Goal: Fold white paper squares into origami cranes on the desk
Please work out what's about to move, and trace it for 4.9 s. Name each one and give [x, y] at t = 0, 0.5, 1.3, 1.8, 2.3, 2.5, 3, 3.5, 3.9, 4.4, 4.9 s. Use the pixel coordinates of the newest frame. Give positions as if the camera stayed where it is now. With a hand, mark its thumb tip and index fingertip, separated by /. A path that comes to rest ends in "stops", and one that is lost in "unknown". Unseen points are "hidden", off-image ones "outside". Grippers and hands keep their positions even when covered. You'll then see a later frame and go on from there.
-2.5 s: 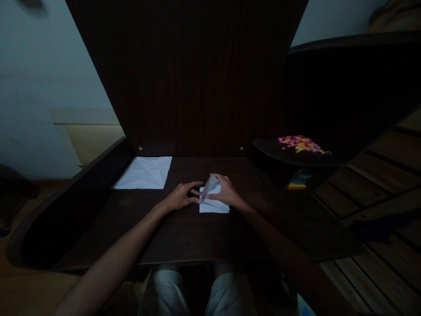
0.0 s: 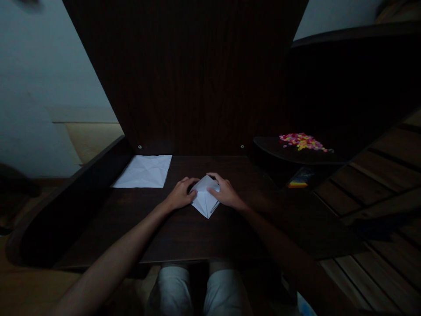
left hand: [196, 192]/[201, 182] [197, 193]/[201, 184] [196, 197]/[202, 186] [198, 199]/[202, 186] [202, 196]/[203, 187] [202, 196]/[203, 188] [204, 194]/[203, 184] [203, 195]/[204, 184] [202, 194]/[203, 192] [205, 194]/[200, 198] [204, 195]/[201, 197]
right hand: [209, 189]/[206, 175] [208, 190]/[206, 178] [207, 191]/[208, 181] [207, 191]/[210, 185] [208, 190]/[209, 184] [208, 190]/[208, 183] [209, 189]/[209, 180] [210, 185]/[209, 178] [212, 189]/[208, 179] [204, 192]/[208, 192] [206, 188]/[204, 188]

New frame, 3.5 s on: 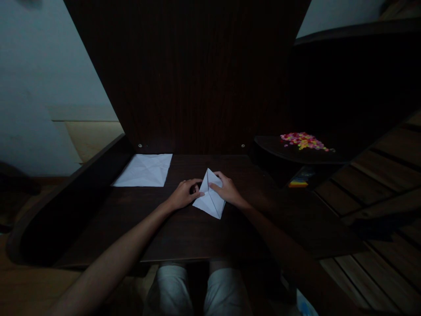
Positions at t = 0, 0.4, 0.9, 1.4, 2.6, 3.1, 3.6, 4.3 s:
left hand: [204, 194]/[205, 183] [203, 193]/[203, 191] [205, 193]/[200, 197] [204, 194]/[201, 196] [199, 192]/[206, 187] [202, 194]/[207, 185] [203, 196]/[207, 189] [202, 196]/[206, 190]
right hand: [210, 184]/[210, 177] [213, 188]/[209, 178] [205, 191]/[208, 191] [206, 188]/[205, 187] [212, 186]/[210, 183] [210, 184]/[211, 187] [210, 183]/[211, 187] [212, 181]/[210, 182]

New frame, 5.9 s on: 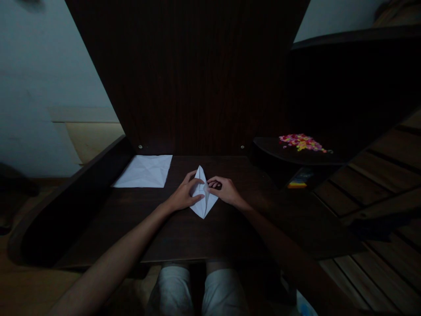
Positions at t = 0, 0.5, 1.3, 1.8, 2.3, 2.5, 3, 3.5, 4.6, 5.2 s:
left hand: [202, 196]/[204, 184] [204, 195]/[204, 180] [205, 203]/[208, 187] [206, 209]/[210, 187] [205, 215]/[210, 189] [205, 217]/[211, 190] [205, 216]/[213, 193] [203, 205]/[211, 191] [197, 198]/[206, 190] [198, 199]/[202, 187]

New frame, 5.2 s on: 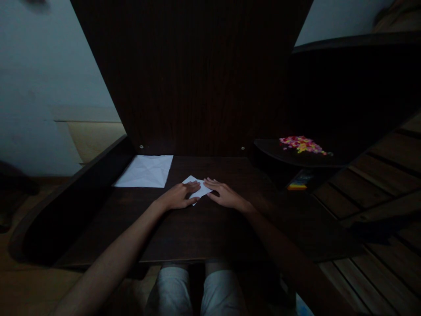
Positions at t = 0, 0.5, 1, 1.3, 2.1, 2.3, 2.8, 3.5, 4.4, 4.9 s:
left hand: [199, 199]/[203, 188] [201, 206]/[205, 185] [201, 192]/[205, 187] stops

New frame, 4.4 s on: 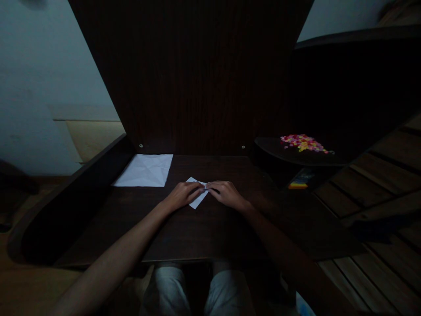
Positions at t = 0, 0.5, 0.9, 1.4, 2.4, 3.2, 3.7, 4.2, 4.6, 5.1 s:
folded white origami paper: [197, 192] [197, 192] [197, 193] [197, 192] [195, 178] [203, 191] [203, 195] [203, 189] stops
left hand: [203, 192]/[206, 190] [203, 192]/[207, 189] [203, 192]/[206, 189] [201, 194]/[204, 188] [196, 178]/[195, 178] [195, 176]/[200, 182] [202, 188]/[205, 187] [196, 186]/[195, 172] [197, 196]/[202, 191] [200, 204]/[202, 183]
right hand: [209, 190]/[204, 189] [209, 190]/[203, 189] [209, 190]/[204, 189] [209, 190]/[204, 189] [219, 175]/[227, 159] [209, 184]/[212, 184] [208, 188]/[211, 188] [211, 185]/[211, 180] [211, 188]/[207, 189] [216, 191]/[205, 187]

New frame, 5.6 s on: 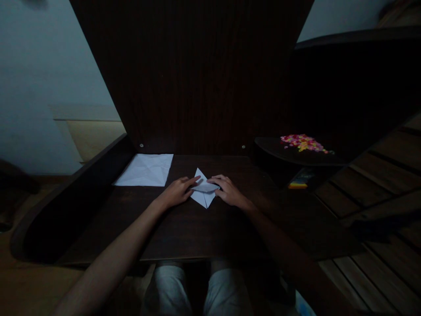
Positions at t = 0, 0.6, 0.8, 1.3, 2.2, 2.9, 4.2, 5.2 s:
left hand: [194, 191]/[202, 177] [199, 191]/[203, 179] [200, 195]/[203, 180] [199, 200]/[205, 183] [204, 198]/[201, 173] [201, 193]/[201, 172] [202, 193]/[207, 189] [202, 196]/[206, 184]

